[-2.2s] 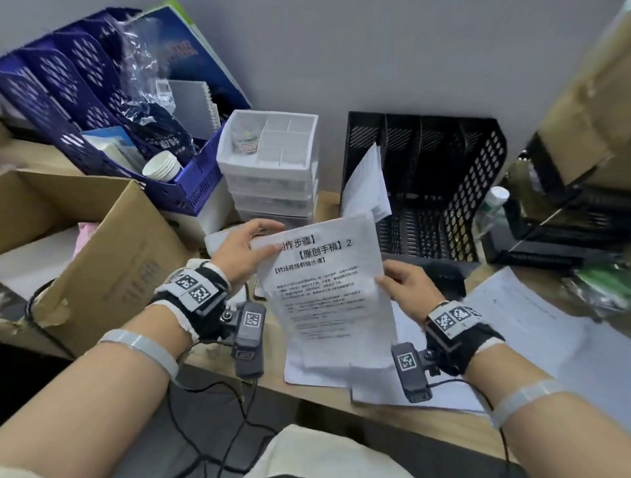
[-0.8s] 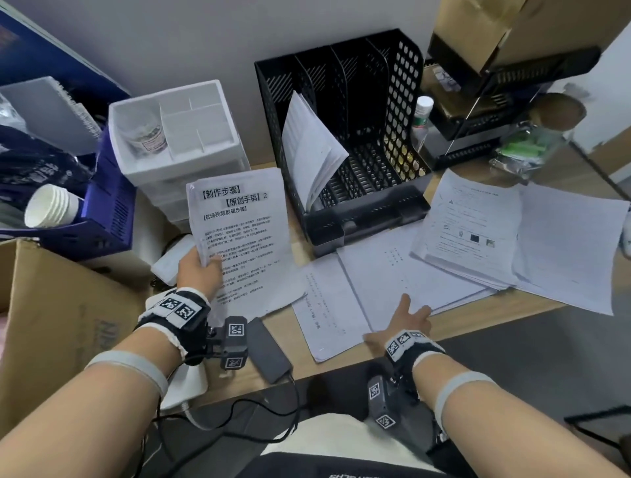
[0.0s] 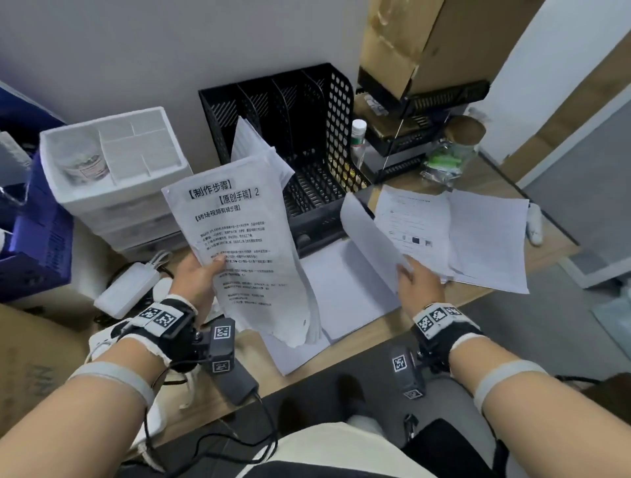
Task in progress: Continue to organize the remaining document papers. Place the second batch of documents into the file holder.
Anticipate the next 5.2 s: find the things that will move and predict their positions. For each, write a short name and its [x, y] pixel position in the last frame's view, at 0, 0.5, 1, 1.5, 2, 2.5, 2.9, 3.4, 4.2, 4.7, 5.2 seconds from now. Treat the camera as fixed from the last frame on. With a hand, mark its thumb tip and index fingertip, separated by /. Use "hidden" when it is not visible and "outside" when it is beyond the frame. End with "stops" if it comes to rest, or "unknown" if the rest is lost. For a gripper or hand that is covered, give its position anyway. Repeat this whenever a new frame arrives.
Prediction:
paper stack with bold Chinese heading: [246, 251] [313, 249] [393, 247] [355, 238] [336, 264] [346, 246] [349, 238] [354, 267] [382, 238] [370, 163] [340, 112]
sheet with dense printed text: hidden hidden hidden hidden hidden [447, 227] [512, 170] [404, 243] [388, 238] hidden hidden
contract document with title cover: [375, 241] [393, 302] stops
plain white paper stack: [488, 239] [488, 239] [507, 228] [512, 228] [477, 230] stops
paper stack printed with small pictures: [414, 227] [414, 227] [414, 227] [414, 227] [412, 227] [415, 223] [419, 219] [424, 213] stops
left hand: [222, 260]/[227, 249] [284, 245]/[291, 236] [367, 233]/[376, 227] [339, 232]/[346, 225] [312, 250]/[324, 242] [314, 236]/[324, 229] [317, 231]/[325, 224] [341, 261]/[350, 248] [360, 233]/[363, 225] [352, 158]/[364, 142] [351, 163]/[320, 150]
right hand: [400, 266]/[394, 261] [416, 303]/[402, 298] [507, 286]/[524, 286] [480, 282]/[479, 295] [431, 276]/[428, 276] [524, 210]/[512, 210] outside/[616, 191] [426, 295]/[420, 284] [422, 237]/[430, 220] [363, 146]/[356, 134] [362, 91]/[354, 85]

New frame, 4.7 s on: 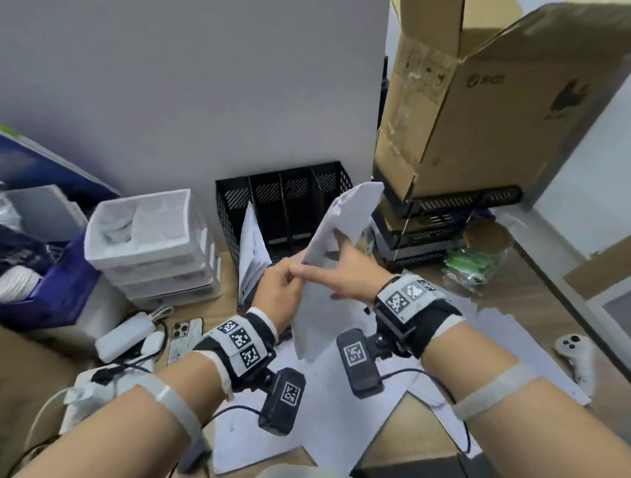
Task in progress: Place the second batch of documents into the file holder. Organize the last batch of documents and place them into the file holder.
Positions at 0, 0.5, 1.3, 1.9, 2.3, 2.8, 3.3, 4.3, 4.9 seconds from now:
paper stack with bold Chinese heading: [330, 271] [315, 215] [277, 234] [282, 247] stops
contract document with title cover: [345, 409] [345, 409] [345, 409] [345, 409] [341, 376] [344, 410] [314, 370] [248, 395] [330, 368]
white document with faint print: [251, 429] [251, 429] [251, 429] [251, 429] [251, 429] [251, 429] [266, 409] hidden hidden
left hand: [306, 266]/[321, 251] [308, 269]/[292, 248] [275, 278]/[270, 246] [272, 373]/[275, 365] [303, 383]/[302, 373] [311, 387]/[326, 385] [211, 392]/[213, 381] [243, 358]/[251, 344] [328, 320]/[309, 292]
right hand: [291, 267]/[316, 242] [320, 206]/[324, 196] [273, 251]/[277, 251] [365, 376]/[383, 372] [378, 399]/[407, 407] [384, 387]/[407, 390] [357, 331]/[345, 329] [294, 352]/[295, 348] [407, 353]/[398, 344]

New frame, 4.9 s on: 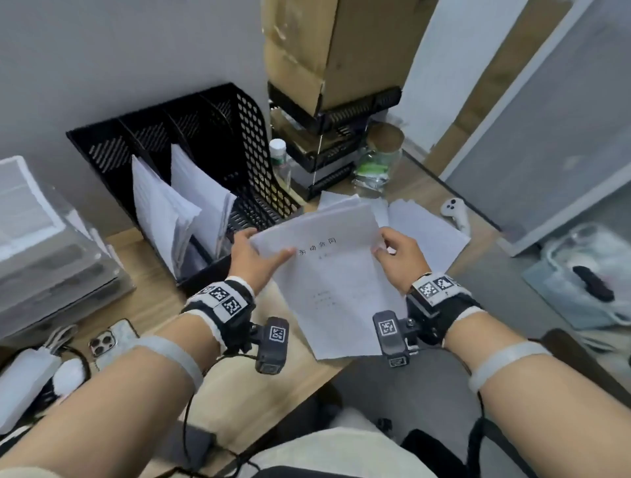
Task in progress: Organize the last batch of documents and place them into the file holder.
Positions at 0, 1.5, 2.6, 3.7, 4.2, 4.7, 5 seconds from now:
contract document with title cover: [333, 281] [392, 228] [329, 226] [302, 236] [306, 196] [264, 171] [248, 126]
plain white paper stack: [429, 235] [456, 198] [366, 181] hidden hidden hidden hidden
left hand: [297, 249]/[260, 233] [370, 204]/[370, 206] [292, 212]/[295, 215] [277, 250]/[283, 256] [323, 222]/[309, 195] [231, 199]/[207, 168] [244, 195]/[221, 167]
right hand: [376, 249]/[366, 244] [478, 183]/[466, 183] [353, 229]/[355, 220] [313, 244]/[333, 241] [315, 183]/[311, 184] [278, 141]/[271, 142] [257, 106]/[249, 105]

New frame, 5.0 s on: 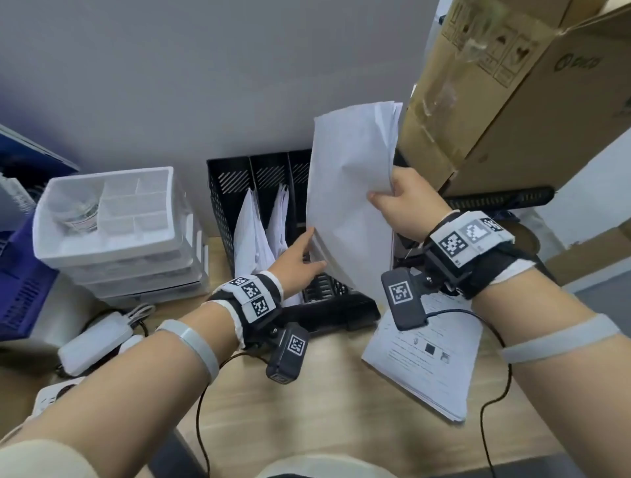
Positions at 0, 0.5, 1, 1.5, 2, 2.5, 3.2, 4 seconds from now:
contract document with title cover: [353, 197] [330, 204] [319, 230] [323, 235] stops
paper stack printed with small pictures: [429, 350] [429, 350] [429, 350] [436, 331] [441, 343] [527, 311] [431, 243] [384, 183]
left hand: [324, 262]/[313, 225] [325, 272]/[309, 220] [316, 285]/[317, 269] [370, 351]/[370, 338] [389, 349]/[383, 342] [433, 322]/[459, 312] [347, 260]/[338, 222] [359, 202]/[344, 190]
right hand: [368, 191]/[361, 184] [331, 227]/[329, 227] [328, 275]/[327, 276] [440, 354]/[447, 339] [457, 387]/[451, 387] [451, 300]/[454, 306] [424, 260]/[409, 252] [374, 219]/[372, 210]

